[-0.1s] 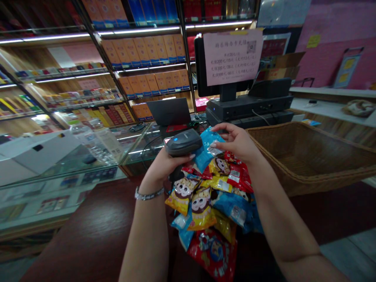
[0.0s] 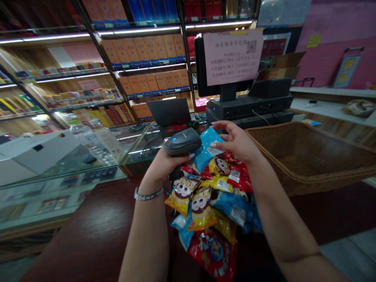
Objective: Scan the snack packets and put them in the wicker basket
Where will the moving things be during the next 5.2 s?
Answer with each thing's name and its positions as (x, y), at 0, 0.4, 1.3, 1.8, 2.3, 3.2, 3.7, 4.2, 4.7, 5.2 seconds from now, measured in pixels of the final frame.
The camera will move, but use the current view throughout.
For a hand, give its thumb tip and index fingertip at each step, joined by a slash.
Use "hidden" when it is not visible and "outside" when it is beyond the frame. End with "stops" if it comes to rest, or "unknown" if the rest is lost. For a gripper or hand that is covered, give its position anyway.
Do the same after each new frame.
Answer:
blue snack packet: (208, 148) (211, 152) (226, 126) (225, 122) (224, 122) (228, 123) (229, 129) (229, 128) (247, 120) hidden
left hand: (196, 157)/(193, 142) (198, 160)/(195, 143) (192, 164)/(194, 149) (195, 161)/(195, 148) (192, 161)/(194, 150) (191, 161)/(192, 149) (191, 160)/(191, 149) (193, 160)/(194, 146) (192, 162)/(195, 149) (191, 162)/(192, 151)
right hand: (212, 147)/(212, 128) (211, 158)/(211, 152) (227, 126)/(228, 125) (229, 124)/(232, 124) (228, 123)/(232, 124) (228, 127)/(230, 121) (223, 126)/(226, 122) (228, 123)/(230, 119) (241, 119)/(248, 114) (274, 130)/(278, 119)

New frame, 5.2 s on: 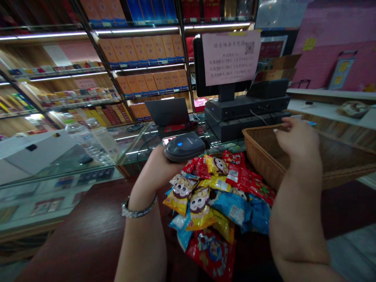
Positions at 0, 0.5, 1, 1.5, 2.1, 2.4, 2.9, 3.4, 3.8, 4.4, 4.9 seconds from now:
dark gray barcode scanner: (184, 146) (180, 144) (175, 143) (175, 143) (183, 146) (185, 147) (184, 148) (178, 146) stops
yellow cartoon snack packet: (218, 165) (210, 165) (209, 147) (213, 134) (220, 132) (221, 132) (221, 133) (282, 125) (271, 150) hidden hidden
left hand: (190, 162)/(191, 150) (187, 161)/(188, 151) (182, 159)/(181, 154) (183, 159)/(182, 153) (188, 162)/(189, 152) (187, 164)/(187, 160) (187, 164)/(189, 153) (184, 162)/(185, 153) (181, 163)/(181, 161) (182, 165)/(183, 156) (183, 164)/(182, 160)
right hand: (272, 130)/(275, 119) (216, 180)/(210, 161) (211, 148)/(206, 142) (216, 134)/(213, 130) (217, 128)/(219, 125) (217, 128)/(219, 126) (217, 128)/(219, 125) (280, 130)/(284, 123) (271, 145)/(271, 139) (224, 174)/(227, 165) (228, 177)/(232, 168)

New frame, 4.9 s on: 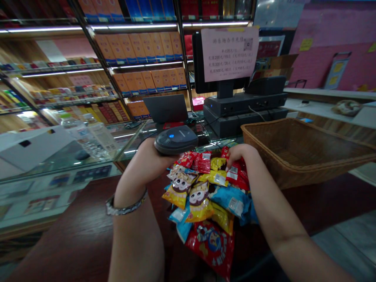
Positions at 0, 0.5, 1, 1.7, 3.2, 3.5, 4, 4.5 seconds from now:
dark gray barcode scanner: (176, 139) (173, 139) (176, 138) (185, 140) (174, 139) (172, 139) (175, 139) (178, 139)
red snack packet: (237, 175) (236, 171) (219, 134) (219, 134) hidden hidden hidden hidden
yellow cartoon snack packet: (215, 178) (215, 178) (215, 178) (215, 178) (219, 180) (222, 176) (220, 151) (221, 122)
left hand: (182, 156)/(181, 153) (178, 156)/(178, 152) (182, 154)/(181, 146) (187, 156)/(188, 149) (180, 155)/(179, 149) (179, 154)/(178, 149) (181, 154)/(180, 149) (184, 154)/(184, 145)
right hand: (227, 172)/(231, 163) (226, 166)/(230, 163) (222, 123)/(221, 129) (222, 122)/(220, 128) (208, 180)/(215, 170) (223, 182)/(222, 170) (219, 150)/(219, 141) (219, 122)/(220, 119)

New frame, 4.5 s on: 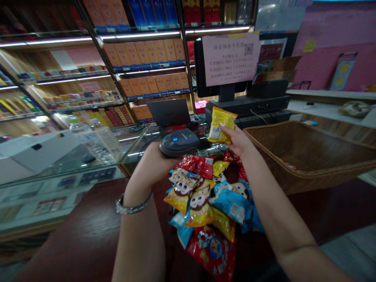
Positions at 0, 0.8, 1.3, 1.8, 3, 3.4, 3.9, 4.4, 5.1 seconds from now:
dark gray barcode scanner: (180, 143) (187, 141) (182, 141) (174, 142) (165, 135) (172, 133) (181, 138) (183, 139) (185, 142)
yellow cartoon snack packet: (222, 126) (223, 120) (228, 116) hidden hidden hidden hidden hidden hidden
yellow cartoon snack packet: (200, 206) (200, 206) (200, 206) (200, 206) (201, 153) (214, 131) (217, 128) (216, 129) (223, 122)
left hand: (185, 158)/(185, 148) (192, 156)/(193, 147) (191, 156)/(191, 145) (180, 158)/(178, 158) (177, 151)/(175, 143) (183, 146)/(180, 140) (189, 151)/(186, 150) (190, 155)/(189, 150) (190, 158)/(190, 154)
right hand: (220, 126)/(222, 122) (222, 122)/(225, 118) (228, 118)/(232, 113) unknown

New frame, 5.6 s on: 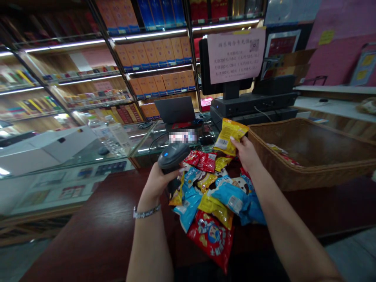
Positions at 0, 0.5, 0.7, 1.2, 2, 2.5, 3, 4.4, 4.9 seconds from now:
dark gray barcode scanner: (173, 156) (188, 163) (188, 161) (179, 145) (152, 128) (185, 135) (185, 138) (179, 133) (177, 133)
yellow cartoon snack packet: (230, 137) (299, 126) (299, 136) (302, 150) hidden hidden hidden hidden hidden
yellow cartoon snack packet: (177, 193) (177, 193) (177, 193) (177, 193) (201, 136) (226, 118) (222, 120) hidden hidden
left hand: (185, 172)/(181, 165) (195, 175)/(194, 165) (193, 173)/(193, 165) (181, 159)/(177, 161) (168, 142)/(160, 144) (191, 147)/(192, 141) (192, 151)/(194, 139) (187, 147)/(182, 149) (187, 146)/(184, 147)
right hand: (230, 138)/(230, 133) (290, 133)/(326, 117) (282, 134)/(314, 114) (200, 166)/(192, 160) (203, 137)/(200, 135) (222, 124)/(222, 119) (221, 124)/(222, 119) (236, 165)/(235, 162) (233, 169)/(239, 165)

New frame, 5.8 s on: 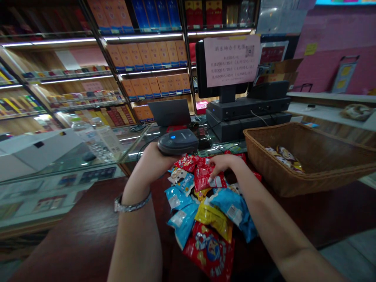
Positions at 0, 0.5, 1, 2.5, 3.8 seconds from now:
dark gray barcode scanner: (177, 142) (176, 141) (178, 141) (175, 139) (145, 139)
red snack packet: (209, 175) (207, 154) (211, 133) (275, 155) (275, 155)
red snack packet: (187, 163) (187, 163) (187, 163) (187, 163) (190, 139)
left hand: (185, 156)/(183, 152) (184, 156)/(182, 153) (185, 156)/(184, 151) (181, 153)/(178, 150) (156, 154)/(147, 163)
right hand: (212, 182)/(211, 170) (210, 148)/(215, 145) (215, 139)/(215, 129) (273, 125)/(278, 111) (205, 139)/(204, 135)

